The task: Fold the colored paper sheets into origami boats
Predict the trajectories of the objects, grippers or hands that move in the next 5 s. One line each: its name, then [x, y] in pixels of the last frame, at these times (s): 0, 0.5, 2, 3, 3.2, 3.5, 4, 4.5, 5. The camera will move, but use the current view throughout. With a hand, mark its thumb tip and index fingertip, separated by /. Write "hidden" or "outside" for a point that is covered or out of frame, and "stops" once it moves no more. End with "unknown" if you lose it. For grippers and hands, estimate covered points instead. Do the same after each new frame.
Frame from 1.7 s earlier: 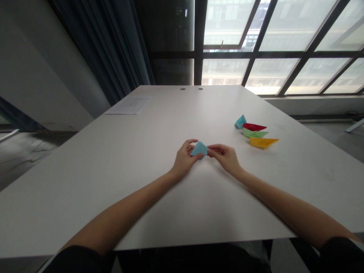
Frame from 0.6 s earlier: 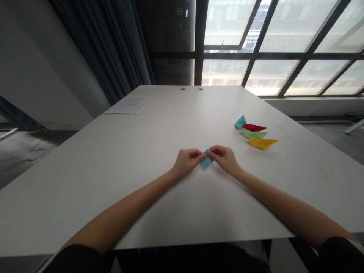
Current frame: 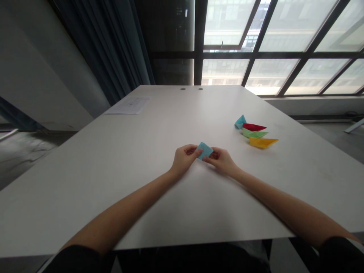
light blue origami paper: [204, 151] [205, 152] [204, 161] [205, 161] [203, 162] [203, 160] [202, 145] [198, 145] [199, 144]
left hand: [202, 151]/[202, 150] [203, 153]/[203, 151] [198, 158]/[198, 157] [194, 156]/[197, 156] [194, 156]/[197, 156] [197, 155]/[198, 151] [201, 156]/[199, 144] [199, 151]/[199, 143] [198, 149]/[199, 142]
right hand: [203, 160]/[205, 156] [209, 151]/[207, 149] [212, 157]/[212, 157] [210, 163]/[202, 158] [209, 163]/[206, 161] [207, 160]/[208, 159] [201, 152]/[201, 148] [202, 149]/[201, 148] [201, 148]/[200, 142]

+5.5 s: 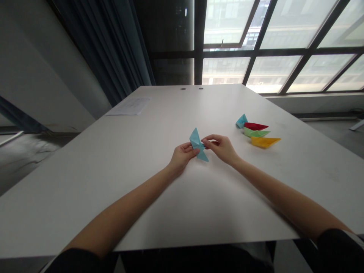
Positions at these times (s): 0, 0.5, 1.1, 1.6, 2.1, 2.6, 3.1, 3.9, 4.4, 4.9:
light blue origami paper: [198, 145] [204, 146] [200, 144] [200, 147] [200, 151] [200, 154] [200, 158] [194, 141] [202, 144] [202, 156]
left hand: [200, 151]/[200, 143] [205, 155]/[202, 146] [195, 148]/[194, 141] [194, 150]/[195, 149] [196, 153]/[197, 149] [198, 153]/[199, 148] [201, 153]/[198, 156] [194, 141]/[193, 145] [197, 142]/[194, 138] [196, 154]/[200, 151]
right hand: [204, 142]/[203, 140] [205, 143]/[205, 140] [208, 145]/[208, 140] [208, 145]/[206, 143] [205, 149]/[202, 147] [205, 149]/[204, 150] [204, 152]/[202, 152] [204, 141]/[204, 140] [208, 144]/[207, 144] [209, 157]/[202, 150]

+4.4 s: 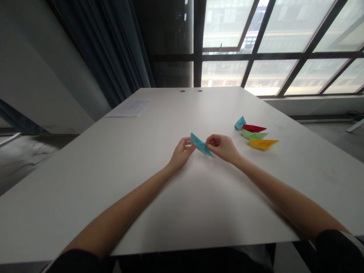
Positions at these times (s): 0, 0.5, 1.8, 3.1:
light blue origami paper: [201, 146] [201, 158] [206, 160] [261, 154]
left hand: [196, 144]/[193, 140] [195, 156]/[199, 153] [194, 149]/[192, 149] unknown
right hand: [207, 146]/[206, 146] [208, 159]/[201, 152] [215, 142]/[210, 140] [267, 153]/[264, 153]

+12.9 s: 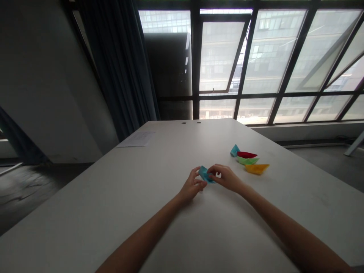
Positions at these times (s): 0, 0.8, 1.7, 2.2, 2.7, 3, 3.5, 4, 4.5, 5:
light blue origami paper: [205, 175] [200, 188] [199, 179] [201, 180] [195, 176] [191, 172] [199, 174] [201, 182] [201, 185] [205, 190]
left hand: [206, 180]/[202, 168] [197, 183]/[200, 172] [200, 179]/[197, 177] [197, 182]/[199, 179] [189, 171]/[191, 176] [182, 169]/[184, 172] [192, 173]/[192, 170] [193, 173]/[196, 173] [193, 173]/[197, 181] [202, 183]/[203, 175]
right hand: [211, 176]/[208, 174] [205, 181]/[206, 182] [204, 188]/[205, 180] [204, 186]/[202, 185] [205, 189]/[198, 189] [206, 186]/[200, 182] [209, 178]/[209, 173] [207, 179]/[205, 179] [208, 181]/[204, 180] [205, 183]/[204, 178]

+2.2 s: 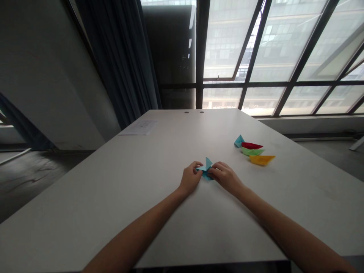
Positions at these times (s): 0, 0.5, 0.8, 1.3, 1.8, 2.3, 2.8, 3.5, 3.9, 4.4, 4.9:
light blue origami paper: [206, 169] [199, 164] [195, 160] [204, 162] [207, 171] [206, 174] [210, 179] [207, 160] [206, 163] [203, 159] [205, 169]
left hand: [201, 171]/[204, 168] [193, 159]/[195, 164] [186, 156]/[188, 160] [196, 161]/[196, 159] [197, 162]/[200, 161] [198, 162]/[201, 169] [207, 171]/[208, 164] [196, 161]/[196, 159] [203, 164]/[199, 156] [194, 161]/[192, 156] [192, 161]/[189, 156]
right hand: [210, 175]/[207, 173] [211, 178]/[203, 178] [211, 175]/[205, 171] [215, 166]/[214, 162] [213, 168]/[210, 168] [213, 170]/[210, 168] [211, 172]/[209, 167] [219, 160]/[218, 154] [217, 161]/[212, 159] [221, 159]/[219, 160] [224, 159]/[225, 160]

